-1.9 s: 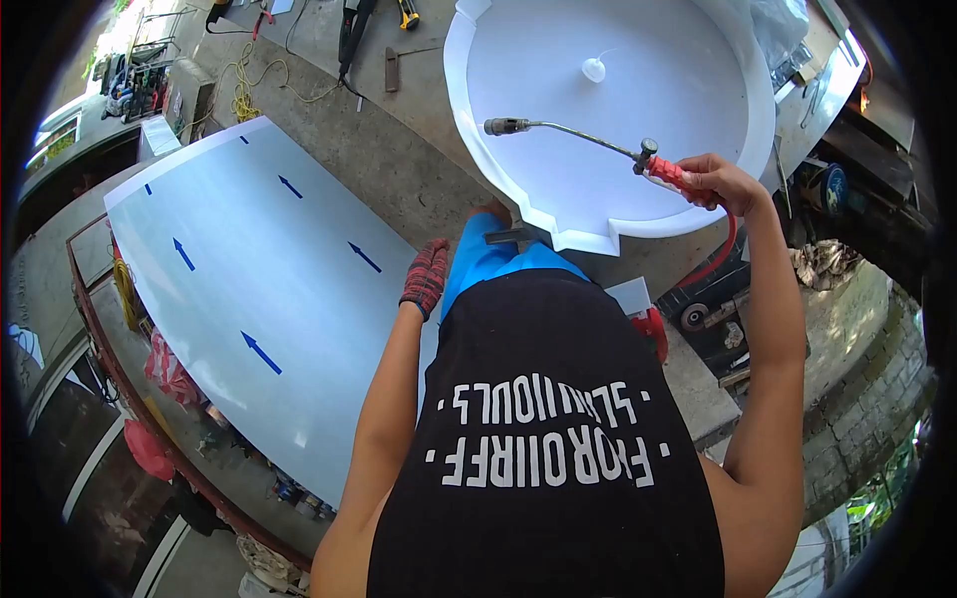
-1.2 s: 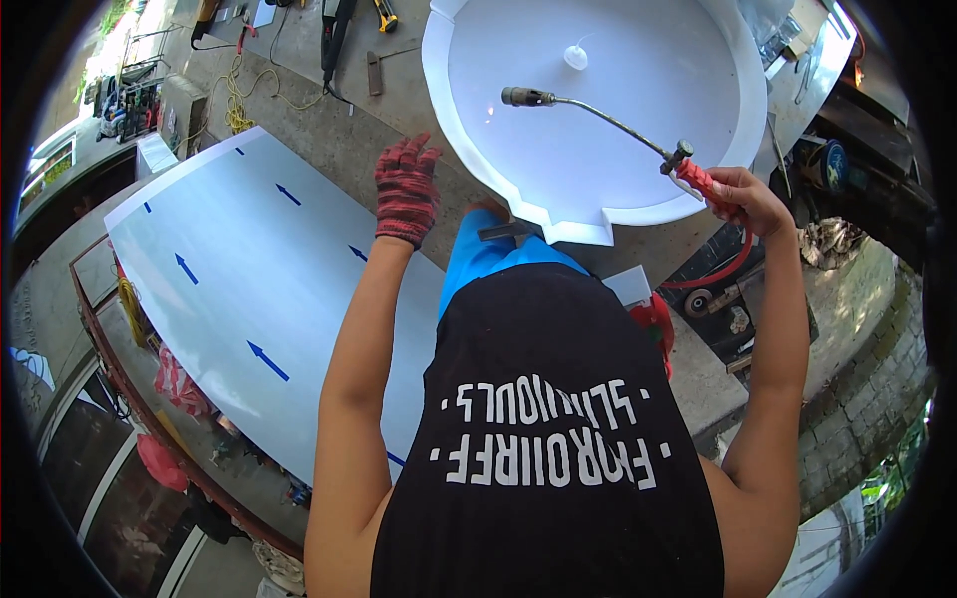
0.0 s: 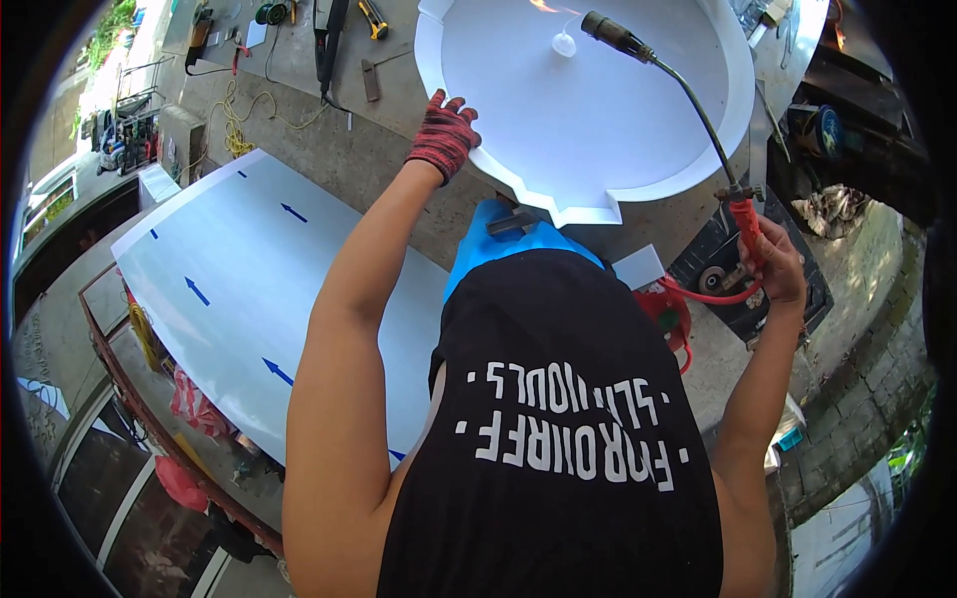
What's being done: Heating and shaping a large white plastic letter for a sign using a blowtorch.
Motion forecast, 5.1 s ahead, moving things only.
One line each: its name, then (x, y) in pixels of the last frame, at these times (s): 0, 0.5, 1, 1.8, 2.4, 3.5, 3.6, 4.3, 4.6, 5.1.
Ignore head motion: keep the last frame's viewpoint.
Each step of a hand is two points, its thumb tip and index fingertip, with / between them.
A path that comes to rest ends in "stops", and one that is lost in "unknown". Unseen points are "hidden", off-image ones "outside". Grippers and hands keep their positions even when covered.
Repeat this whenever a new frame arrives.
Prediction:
red-handled gas blowtorch: (704, 118) (720, 233) (642, 340) (477, 269) (472, 251) (447, 222) (453, 227) (466, 240) (456, 231) (449, 222)
left hand: (468, 145)/(472, 126) (483, 145)/(484, 135) (501, 157)/(495, 139) (370, 188)/(373, 179) (330, 149)/(335, 144) (336, 144)/(342, 139) stops
right hand: (762, 237)/(739, 214) (702, 368)/(696, 331) (582, 444)/(595, 409) (466, 340)/(486, 329) (443, 316)/(463, 312) (423, 289)/(440, 283) (426, 293)/(444, 288) (437, 305)/(454, 301) (430, 298)/(447, 294) (424, 290)/(441, 285)

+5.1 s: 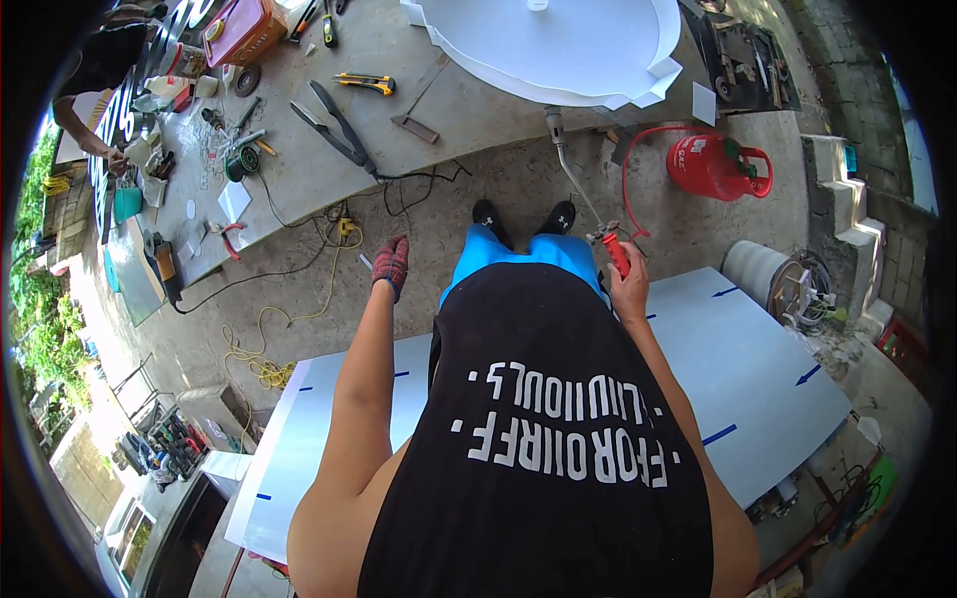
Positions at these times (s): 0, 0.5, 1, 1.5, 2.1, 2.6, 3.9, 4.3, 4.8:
red-handled gas blowtorch: (580, 191) (594, 193) (592, 191) (570, 189) (534, 185) (510, 180) (477, 163) (489, 166) (517, 179)
left hand: (405, 239)/(401, 238) (409, 244)/(406, 241) (413, 269)/(409, 267) (371, 242)/(370, 238) (349, 225)/(350, 222) (337, 220)/(340, 218) (322, 212)/(324, 212) (324, 209)/(325, 208) (342, 210)/(342, 208)
right hand: (613, 265)/(624, 242) (622, 266)/(633, 244) (618, 262)/(630, 240) (591, 265)/(605, 243) (555, 266)/(570, 243) (530, 260)/(544, 237) (497, 239)/(511, 217) (508, 244)/(522, 224) (534, 256)/(550, 235)

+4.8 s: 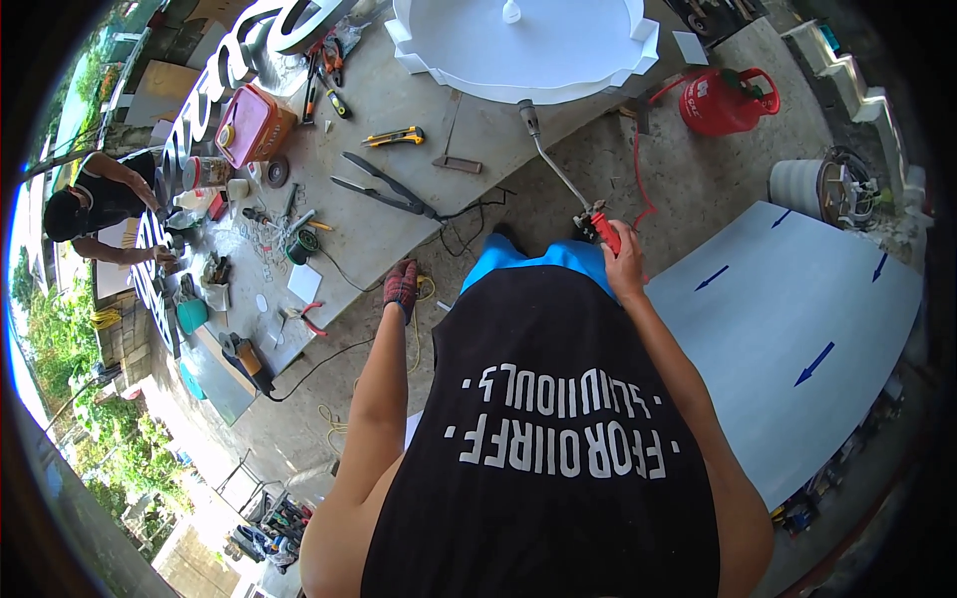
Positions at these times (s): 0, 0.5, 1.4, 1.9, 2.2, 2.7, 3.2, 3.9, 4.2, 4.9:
red-handled gas blowtorch: (565, 179) (595, 180) (622, 181) (651, 190) (662, 196) (653, 204) (628, 183) (633, 176) (619, 179) (578, 180)
left hand: (413, 261)/(412, 260) (435, 257)/(433, 254) (471, 188)/(467, 178) (549, 106)/(552, 85) (547, 101)/(554, 89) (548, 102)/(552, 94) (527, 102)/(536, 91) (472, 142)/(468, 120) (456, 172)/(450, 151) (420, 207)/(414, 187)
right hand: (606, 244)/(613, 219) (634, 247)/(641, 223) (661, 245)/(668, 221) (684, 260)/(694, 238) (689, 272)/(701, 252) (688, 270)/(697, 249) (672, 249)/(679, 227) (673, 238)/(680, 215) (662, 238)/(667, 215) (624, 244)/(629, 220)

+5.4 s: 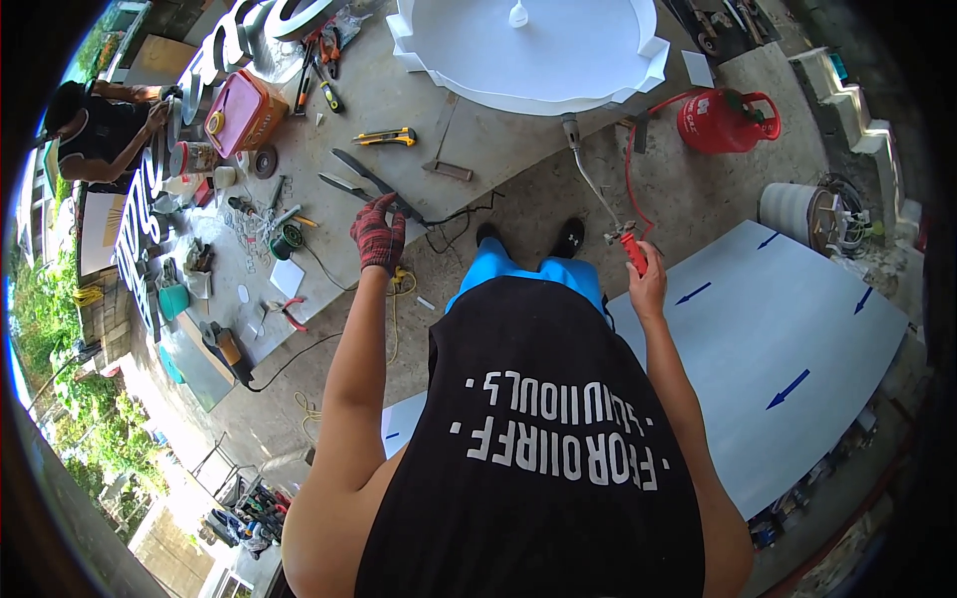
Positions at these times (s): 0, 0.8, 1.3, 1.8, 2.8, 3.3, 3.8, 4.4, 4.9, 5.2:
red-handled gas blowtorch: (598, 196) (627, 188) (618, 193) (607, 193) (613, 193) (588, 194) (564, 195) (528, 193) (513, 185) (507, 185)
left hand: (399, 215)/(394, 195) (443, 251)/(435, 234) (440, 262)/(431, 246) (427, 257)/(419, 242) (428, 255)/(420, 240) (419, 255)/(412, 239) (397, 256)/(392, 240) (384, 256)/(374, 239) (385, 259)/(374, 240) unknown
right hand: (631, 264)/(641, 241) (662, 256)/(671, 232) (654, 257)/(662, 233) stops

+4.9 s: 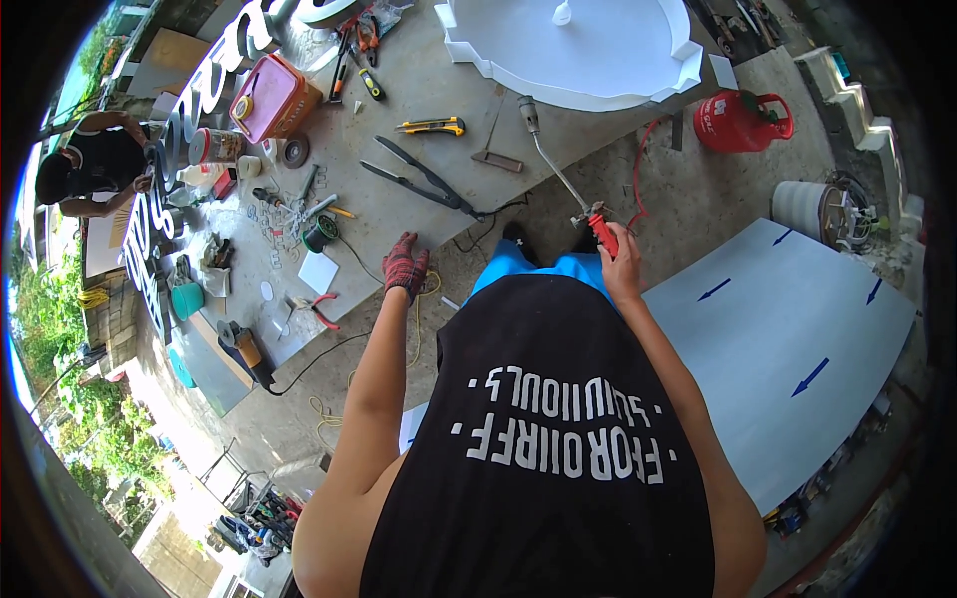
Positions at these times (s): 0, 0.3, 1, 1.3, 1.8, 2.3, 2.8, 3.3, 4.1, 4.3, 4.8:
red-handled gas blowtorch: (562, 178) (556, 178) (568, 185) (576, 187) (598, 194) (628, 196) (653, 192) (669, 187) (635, 190) (614, 189) (573, 182)
right hand: (603, 247)/(611, 223) (596, 243)/(604, 219) (605, 251)/(614, 227) (611, 256)/(621, 232) (630, 264)/(641, 241) (657, 265)/(667, 245) (681, 261)/(692, 239) (696, 252)/(706, 231) (670, 256)/(679, 233) (653, 257)/(661, 233) (615, 250)/(622, 225)

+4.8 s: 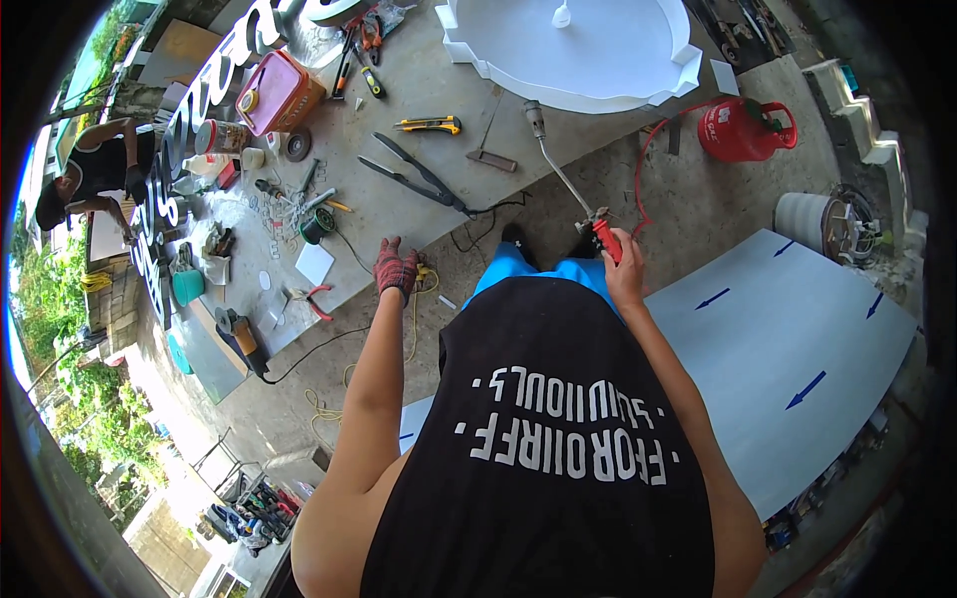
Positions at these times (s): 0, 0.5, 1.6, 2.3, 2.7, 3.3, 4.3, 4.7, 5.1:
red-handled gas blowtorch: (567, 182) (548, 173) (556, 179) (582, 188) (613, 194) (652, 195) (641, 194) (614, 188) (585, 185)
left hand: (413, 252)/(396, 236) (414, 256)/(396, 241) (415, 255)/(397, 240) (422, 242)/(404, 229) (441, 239)/(423, 226) (471, 239)/(451, 226) (472, 253)/(452, 241) (453, 255)/(435, 245) (425, 261)/(409, 251)
right hand: (607, 252)/(615, 227) (590, 242)/(597, 218) (593, 246)/(601, 222) (619, 258)/(628, 234) (645, 264)/(656, 242) (678, 266)/(689, 245) (674, 259)/(682, 237) (654, 257)/(662, 234) (628, 253)/(634, 228)

